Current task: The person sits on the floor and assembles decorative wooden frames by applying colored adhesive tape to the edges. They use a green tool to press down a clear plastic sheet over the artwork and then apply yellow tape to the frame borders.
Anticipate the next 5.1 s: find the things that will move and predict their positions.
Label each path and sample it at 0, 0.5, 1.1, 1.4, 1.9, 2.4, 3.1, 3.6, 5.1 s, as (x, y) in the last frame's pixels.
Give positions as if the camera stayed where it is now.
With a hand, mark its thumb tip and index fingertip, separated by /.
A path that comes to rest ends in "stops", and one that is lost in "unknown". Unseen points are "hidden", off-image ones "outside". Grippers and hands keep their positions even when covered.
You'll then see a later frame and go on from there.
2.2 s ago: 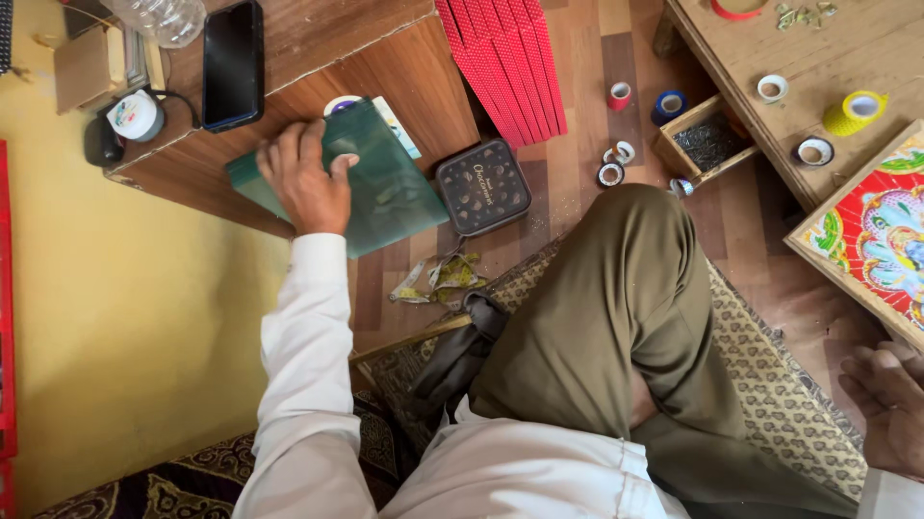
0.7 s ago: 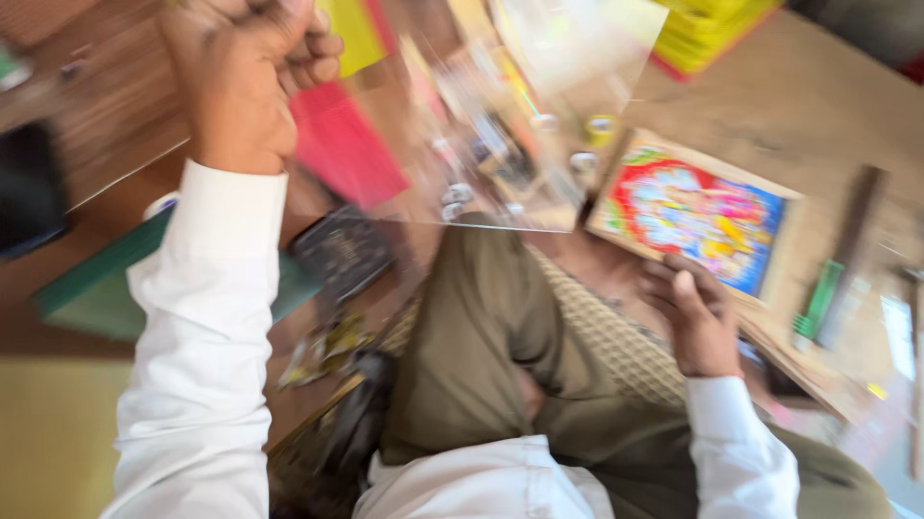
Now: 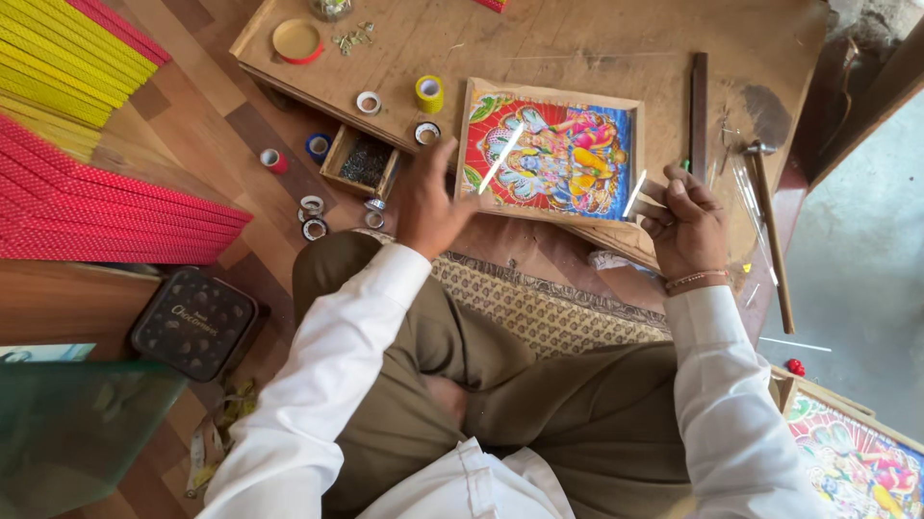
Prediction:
clear plastic sheet: (556, 156) (549, 154) (541, 157) (540, 157) (542, 151) (536, 147) (536, 144) (545, 147) (535, 140)
wooden frame with deity picture: (550, 153) (550, 155) (539, 157) (539, 158) (543, 152) (535, 148) (528, 145) (527, 145) (517, 141)
long dark brown straightedge: (699, 115) (699, 115) (699, 115) (699, 115) (699, 115) (699, 115) (699, 115) (718, 168) (648, 172)
green utility knife: (686, 167) (686, 167) (686, 167) (686, 167) (686, 167) (686, 167) (686, 167) (686, 167) (676, 197)
left hand: (487, 196)/(449, 139) (477, 214)/(470, 175) (471, 213)/(466, 172) (472, 213)/(465, 177) (464, 205)/(467, 178) (457, 199)/(461, 180) (452, 199)/(445, 168) (590, 172)/(599, 141) (606, 209)/(622, 127)
right hand: (678, 183)/(667, 170) (639, 201)/(646, 190) (604, 232)/(627, 199) (607, 232)/(629, 201) (606, 231)/(628, 202) (594, 228)/(619, 200) (642, 204)/(663, 195) (677, 224)/(693, 224) (663, 216)/(673, 227)

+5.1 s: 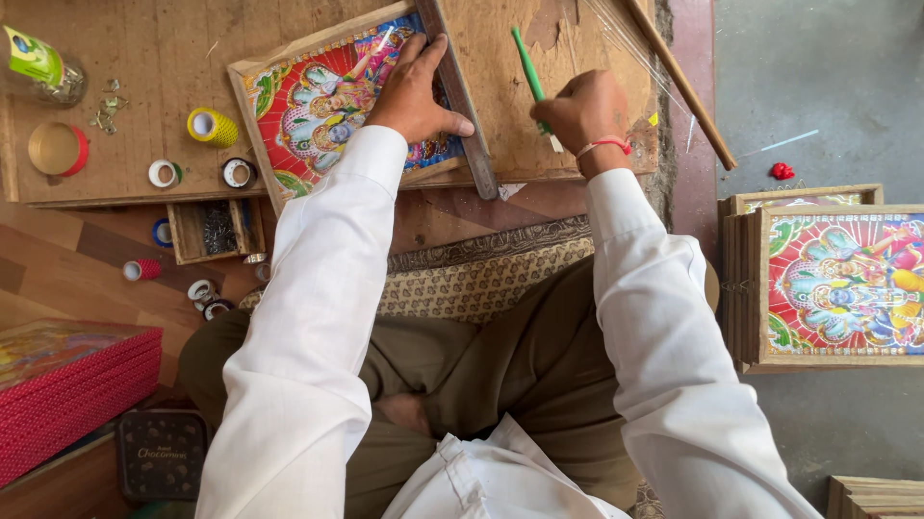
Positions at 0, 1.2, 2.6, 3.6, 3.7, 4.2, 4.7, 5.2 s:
long dark brown straightedge: (459, 94) (467, 102) (468, 90) (470, 102) (470, 98) (453, 68) (494, 21) (494, 21)
green utility knife: (533, 84) (534, 144) hidden (477, 21) (504, 71) (519, 124) (538, 102) (533, 122)
left hand: (473, 134)/(440, 28) (479, 130)/(444, 24) (479, 135)/(445, 30) (477, 134)/(444, 30) (476, 134)/(442, 30) (481, 119)/(434, 17) (332, 219)/(277, 183) (333, 205)/(290, 190)
right hand: (536, 108)/(554, 113) (508, 143)/(511, 129) unknown

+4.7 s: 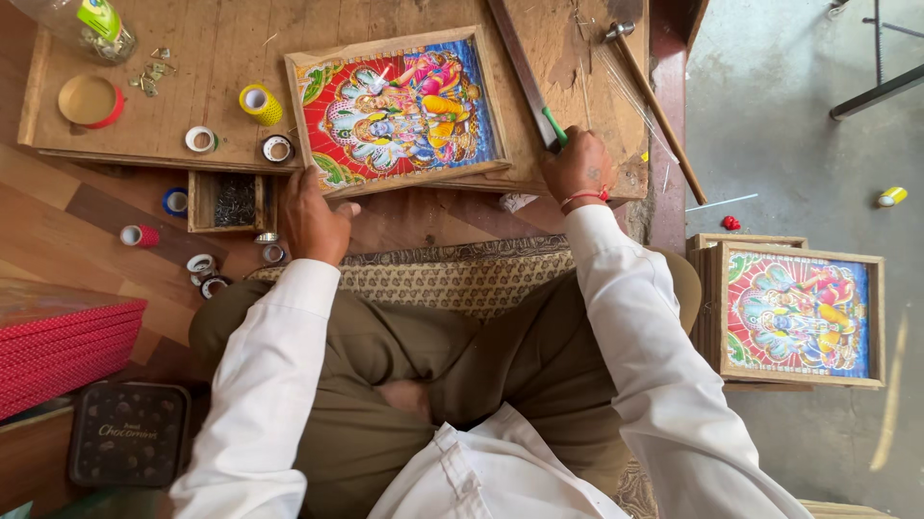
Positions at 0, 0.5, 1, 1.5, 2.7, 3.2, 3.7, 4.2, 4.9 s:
green utility knife: (556, 128) (548, 142) (552, 136) (585, 105) (512, 139) (527, 122) (559, 101) (544, 100) (544, 100)
left hand: (359, 206)/(315, 164) (363, 193)/(324, 173) (363, 186)/(325, 168) (364, 192)/(332, 177) (347, 194)/(341, 177) (368, 210)/(360, 196) (396, 253)/(378, 243) (377, 229)/(358, 216) (287, 159)/(286, 147)
right hand: (544, 147)/(555, 139) (520, 149)/(522, 154) (530, 142)/(526, 145) (566, 125)/(572, 128) (516, 151)/(518, 138) (527, 143)/(535, 123) (560, 117)/(564, 104) (553, 110)/(560, 93) (527, 108)/(540, 92)

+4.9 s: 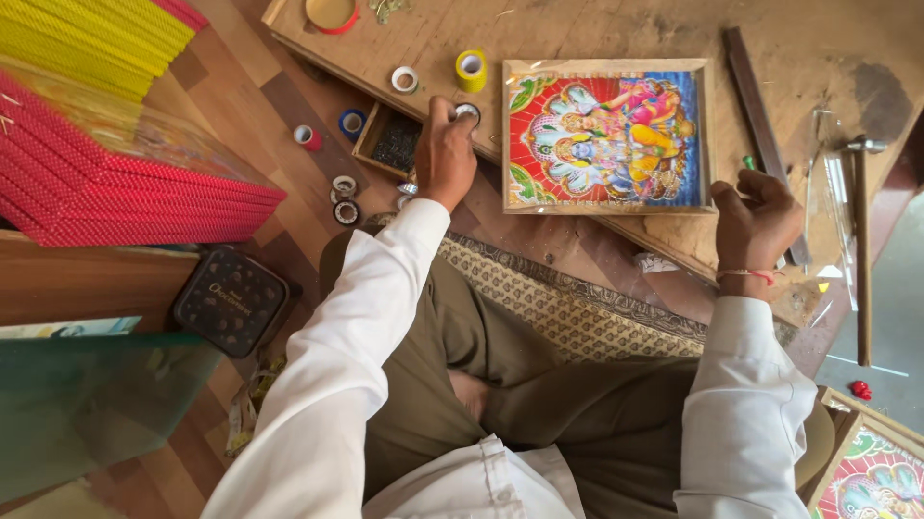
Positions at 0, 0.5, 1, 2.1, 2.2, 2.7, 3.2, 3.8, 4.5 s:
clear plastic sheet: (608, 137) (608, 137) (608, 137) (608, 137) (608, 137) (608, 137) (608, 137) (608, 137) (603, 163)
wooden frame with deity picture: (608, 137) (608, 137) (608, 137) (608, 137) (608, 137) (608, 137) (608, 137) (608, 137) (603, 163)
yellow dotted tape roll: (471, 71) (471, 71) (478, 73) (550, 267) (551, 264) (484, 233) (472, 228) (473, 227) (479, 225)
black and white tape roll: (466, 115) (428, 92) hidden (421, 98) stops
left hand: (466, 135)/(471, 124) (428, 108)/(432, 81) (486, 95)/(488, 76) (549, 291)/(541, 274) (555, 290)/(541, 272) (516, 248)/(498, 235) (501, 224)/(477, 212) (499, 222)/(488, 212) (507, 225)/(491, 212)
right hand: (719, 188)/(741, 177) (728, 182)/(745, 167) (739, 179)/(752, 167) (578, 271)/(578, 268) (578, 267)/(579, 266) (686, 229)/(688, 233) (711, 221)/(715, 223) (713, 219)/(714, 227) (721, 220)/(726, 227)

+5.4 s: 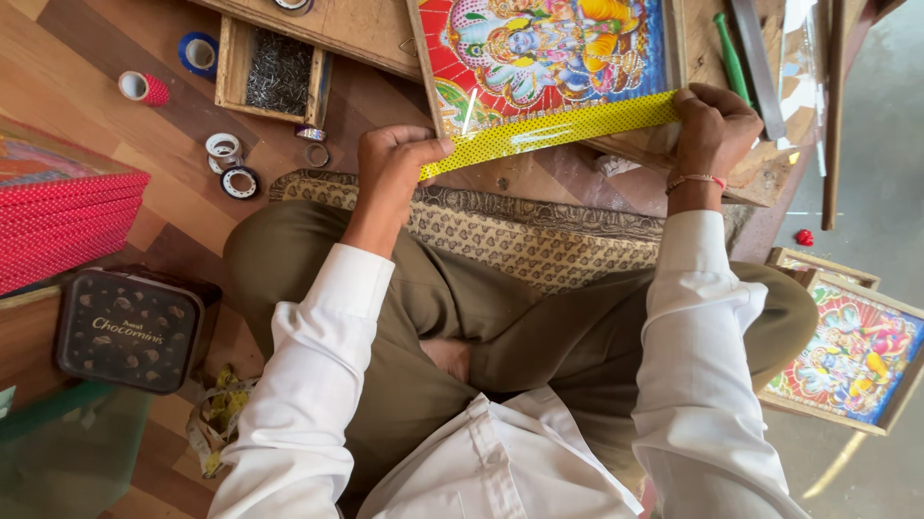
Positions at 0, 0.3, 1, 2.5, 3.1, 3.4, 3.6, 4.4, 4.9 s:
clear plastic sheet: (550, 55) (546, 47) (537, 42) (551, 37) (548, 35) (554, 31) (563, 30) (599, 134) (538, 209)
wooden frame with deity picture: (550, 55) (546, 47) (537, 42) (551, 37) (548, 35) (554, 31) (563, 30) (599, 134) (539, 202)
yellow dotted tape roll: (422, 167) (428, 163) (433, 163) (468, 154) (455, 157) (441, 165) (449, 167) (687, 266) (727, 205)
left hand: (446, 141)/(443, 142) (448, 139)/(445, 140) (448, 140)/(446, 138) (476, 147)/(465, 102) (465, 147)/(461, 104) (458, 113)/(443, 81) (459, 95)/(431, 68) (493, 134)/(330, 43) (452, 175)/(411, 139)
right hand: (685, 93)/(693, 84) (685, 87)/(701, 78) (543, 155)/(560, 103) (634, 112)/(666, 55) (671, 94)/(664, 50) (675, 92)/(676, 32) (652, 118)/(670, 93) (664, 168)/(674, 118) (574, 183)/(552, 148)

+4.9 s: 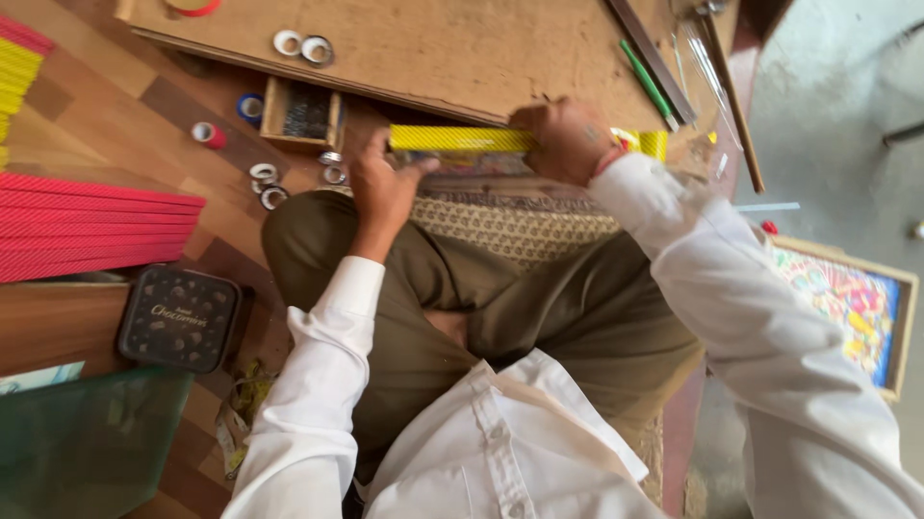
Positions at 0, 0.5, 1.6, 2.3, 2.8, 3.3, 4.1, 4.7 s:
clear plastic sheet: (498, 163) (497, 170) (493, 170) (474, 168) (551, 173) (560, 173) (527, 175) (531, 179)
wooden frame with deity picture: (498, 157) (496, 163) (491, 163) (477, 161) (545, 166) (558, 164) (523, 166) (525, 169)
yellow dotted tape roll: (653, 146) (653, 146) (653, 146) (653, 146) (653, 146) (653, 146) (632, 162) (623, 168)
left hand: (436, 159)/(403, 133) (416, 130)/(416, 132) (417, 116)/(417, 131) (418, 115)/(419, 129) (416, 124)/(411, 123) (435, 169)/(453, 123) (494, 175)/(524, 134) (562, 140)/(548, 143)
right hand: (529, 154)/(508, 129) (512, 158)/(521, 136) (509, 128)/(523, 125) (469, 135)/(468, 120) (457, 153)/(452, 134) (482, 168)/(483, 121) (601, 135)/(609, 144) (599, 140)/(606, 151)

